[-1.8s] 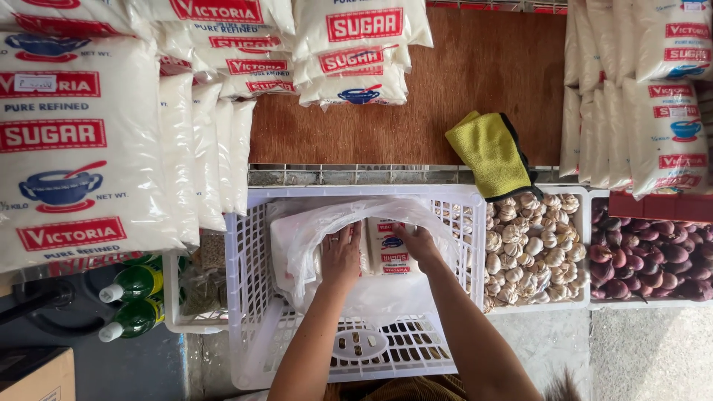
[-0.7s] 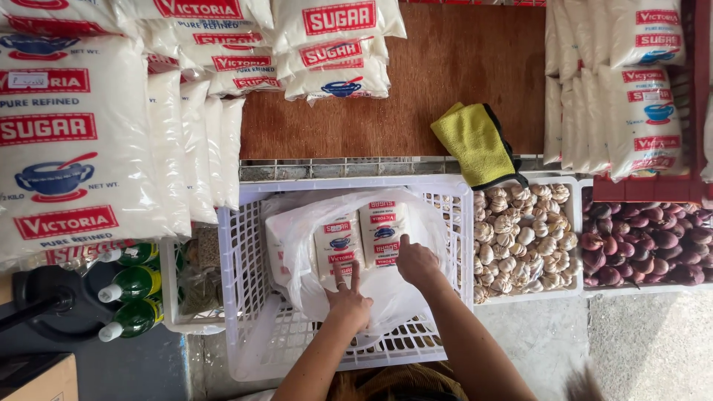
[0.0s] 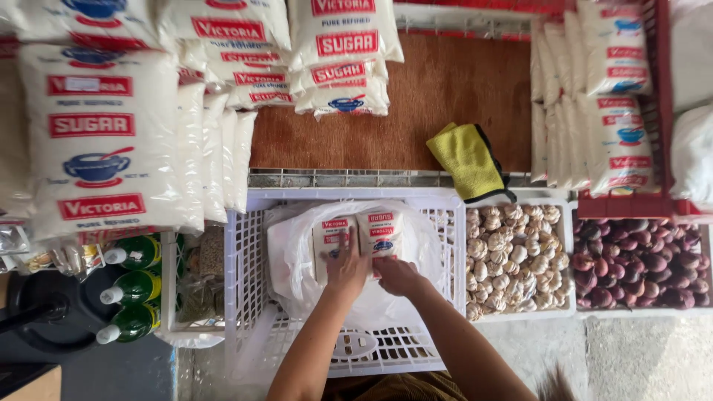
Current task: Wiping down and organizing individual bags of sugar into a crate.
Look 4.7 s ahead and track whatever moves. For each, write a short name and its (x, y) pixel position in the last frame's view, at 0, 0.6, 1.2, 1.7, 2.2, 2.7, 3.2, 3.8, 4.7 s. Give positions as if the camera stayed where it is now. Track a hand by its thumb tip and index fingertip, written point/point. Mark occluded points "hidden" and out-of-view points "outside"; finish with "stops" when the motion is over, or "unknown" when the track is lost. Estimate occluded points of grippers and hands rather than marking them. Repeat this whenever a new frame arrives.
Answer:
yellow cleaning cloth: (469, 162) (469, 162) (469, 162) (469, 162) (469, 162) (446, 149) outside (358, 231) (386, 234)
Victoria sugar bag with price sticker: (98, 143) (98, 143) (95, 119) (146, 138) (264, 237) (366, 266) (335, 249) (335, 266) (311, 278)
left hand: (360, 266)/(366, 251) (348, 260)/(328, 250) (65, 169)/outside (163, 209)/(121, 225) (210, 251)/(228, 212) (319, 269)/(361, 241) (281, 281)/(326, 237) (279, 292)/(312, 238) (269, 278)/(249, 216)
right hand: (382, 284)/(375, 270) (326, 267)/(344, 256) (191, 186)/(188, 134) (202, 158)/(195, 150) (313, 273)/(306, 255) (435, 173)/(450, 129) (375, 387)/(359, 365) (360, 263)/(343, 185) (359, 266)/(339, 214)

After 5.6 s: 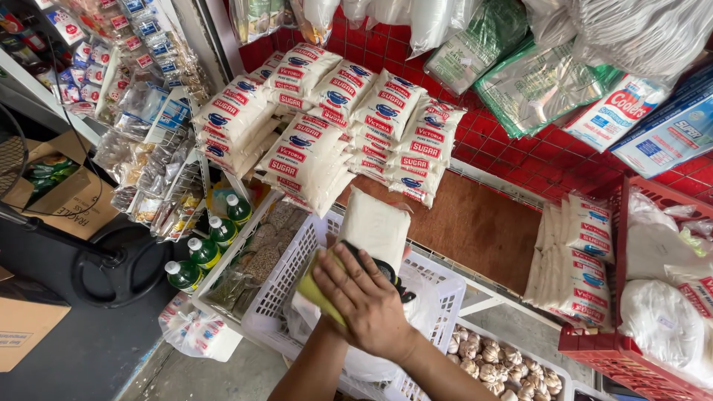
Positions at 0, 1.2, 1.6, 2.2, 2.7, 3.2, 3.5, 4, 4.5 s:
yellow cleaning cloth: (323, 287) (419, 242) (441, 231) (447, 255) stops
Victoria sugar bag with price sticker: (371, 243) (378, 249) (368, 263) (379, 266) (383, 297) (368, 314) (349, 303) (336, 299) (334, 305)
white plastic bag: (345, 323) (345, 323) (345, 323) (345, 323) (365, 299) (370, 301) (366, 291) (364, 283) (365, 283)
left hand: (336, 239)/(371, 223) (375, 255)/(370, 235) (370, 271)/(358, 251) (376, 281)/(365, 261) (350, 305)/(351, 291) (335, 304)/(326, 299) (327, 293)/(326, 289) (322, 290)/(325, 283) (322, 292)/(328, 278)
right hand: (328, 307)/(322, 262) (405, 247)/(398, 233) (431, 235)/(449, 220) (393, 268)/(393, 260) (390, 302)/(398, 288) (373, 306)/(380, 301) (357, 296)/(366, 295) (346, 293)/(353, 293) (339, 298)/(352, 295)

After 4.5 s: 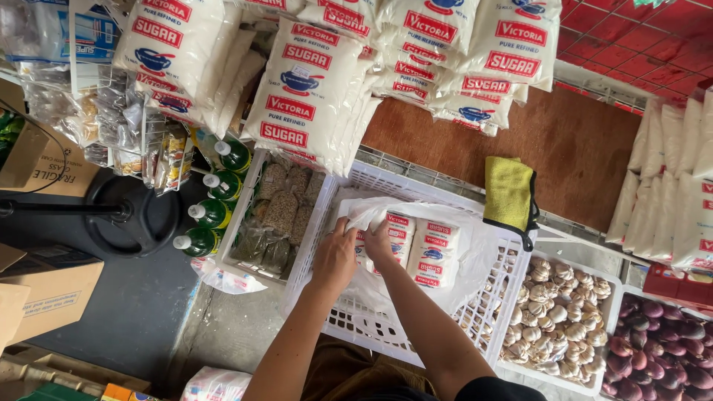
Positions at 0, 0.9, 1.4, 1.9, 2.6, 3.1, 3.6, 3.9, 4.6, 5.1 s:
yellow cleaning cloth: (509, 195) (509, 195) (509, 195) (509, 195) (513, 184) (516, 176) (594, 272) (558, 332) (643, 265) (633, 357)
Victoria sugar bag with price sticker: (363, 245) hidden hidden hidden (378, 303) stops
Victoria sugar bag: (520, 36) (520, 36) (520, 36) outside (500, 204) (524, 269) (501, 259) (509, 244) (525, 264) (529, 248)
white plastic bag: (407, 254) (422, 283) (455, 366) stops
left hand: (349, 247)/(354, 230) (365, 242)/(370, 220) (425, 217)/(421, 187) (452, 221)/(454, 196) (432, 174)/(478, 160) (465, 232)/(536, 210) (441, 219)/(518, 211) (456, 225)/(522, 209) (485, 225)/(562, 213) (478, 200)/(532, 192)
right hand: (366, 225)/(379, 217) (376, 245)/(367, 229) (497, 107)/(530, 41) (496, 55)/outside (537, 236)/(536, 202) (488, 200)/(507, 162) (607, 286)/(634, 237) (515, 358)/(552, 319) (612, 285)/(694, 224) (539, 364)/(639, 393)

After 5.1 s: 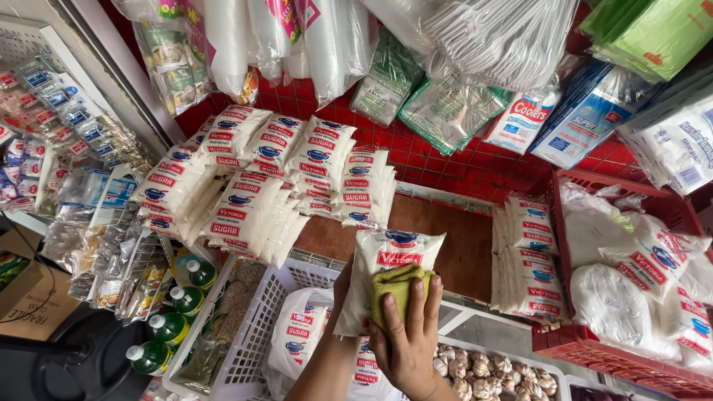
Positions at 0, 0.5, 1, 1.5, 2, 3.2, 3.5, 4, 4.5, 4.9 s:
yellow cleaning cloth: (399, 290) (394, 261) (419, 231) (433, 278) (429, 308) (382, 272) (414, 233) (429, 270) stops
Victoria sugar bag: (388, 281) (388, 269) (396, 276) (420, 253) (429, 268) (387, 275) (382, 280) (362, 267) (411, 276) (384, 279)
left hand: (352, 255)/(381, 247) (358, 246)/(389, 237) (377, 247)/(407, 243) (411, 272)/(423, 228) (390, 271)/(404, 226) (355, 265)/(386, 252) (352, 267)/(380, 257) (340, 262)/(362, 256) (384, 285)/(370, 240) (373, 293)/(359, 246)
right hand: (372, 322)/(389, 294) (377, 296)/(385, 253) (419, 240)/(427, 213) (421, 274)/(421, 247) (438, 285)/(423, 256) (369, 291)/(385, 248) (417, 236)/(420, 218) (410, 263)/(401, 240) (461, 288)/(416, 255) (425, 291)/(393, 267)

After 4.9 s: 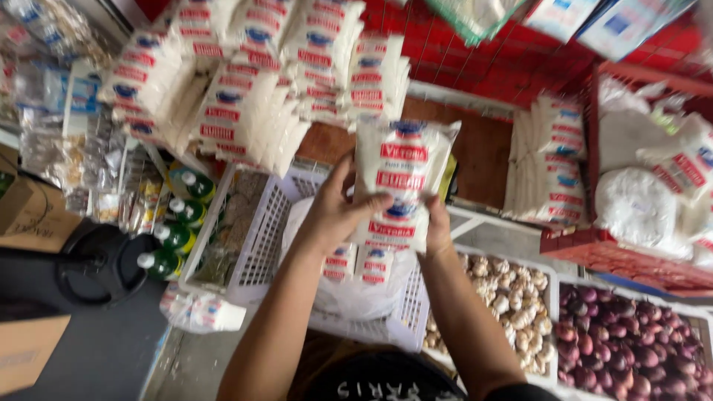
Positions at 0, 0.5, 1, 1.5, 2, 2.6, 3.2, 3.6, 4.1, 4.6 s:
Victoria sugar bag: (400, 186) (377, 202) (351, 245) (351, 247) (351, 246) (343, 246) (345, 256) (347, 239) (345, 231) (340, 246)
left hand: (390, 202)/(370, 149) (371, 221)/(366, 194) (353, 260)/(345, 246) (353, 261)/(342, 250) (345, 263)/(337, 251) (321, 244)/(323, 231) (316, 253)/(314, 247) (333, 242)/(332, 228) (333, 238)/(336, 211) (321, 260)/(327, 229)
right hand: (443, 198)/(405, 173) (404, 200)/(405, 161) (365, 248)/(366, 243) (365, 248)/(359, 245) (362, 249)/(365, 240) (354, 241)/(356, 242) (351, 245)/(363, 243) (334, 268)/(348, 240) (329, 278)/(338, 250) (404, 278)/(394, 257)

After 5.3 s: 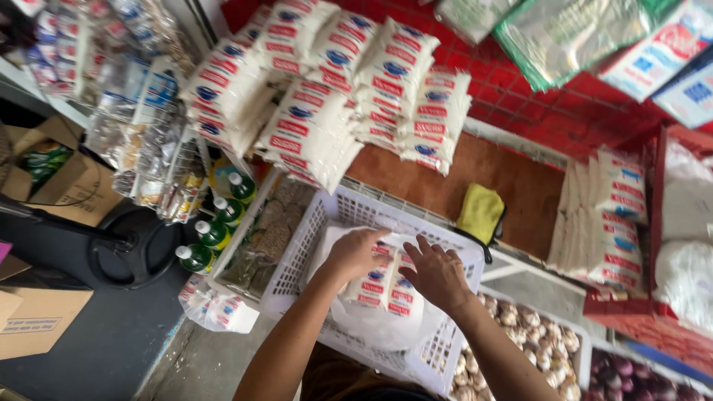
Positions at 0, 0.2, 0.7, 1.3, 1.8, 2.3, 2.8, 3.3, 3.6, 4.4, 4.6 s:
yellow cleaning cloth: (480, 215) (480, 215) (480, 215) (476, 213) (485, 221) (445, 188) (455, 231) (502, 255) (497, 215) (455, 188) (446, 215)
Victoria sugar bag: (299, 120) (299, 120) (313, 115) (408, 207) (420, 213) (433, 232) (441, 213) (462, 227) (430, 238) (421, 237) (411, 233)
left hand: (387, 265)/(384, 232) (352, 180)/(330, 150) (336, 150)/(308, 94) (402, 199)/(412, 191) (383, 200)/(425, 195) (405, 208)/(441, 197) (412, 195)/(437, 173) (402, 201)/(411, 164) (416, 210)/(432, 174) (389, 219)/(436, 211) (375, 212)/(420, 200)
right hand: (403, 275)/(408, 248) (388, 245)/(393, 219) (404, 233)/(408, 210) (461, 219)/(477, 196) (479, 245)/(498, 202) (442, 201)/(455, 150) (457, 239)/(468, 205) (512, 222)/(486, 203) (478, 218)/(496, 189) (450, 196)/(467, 153) (441, 227)/(465, 188)

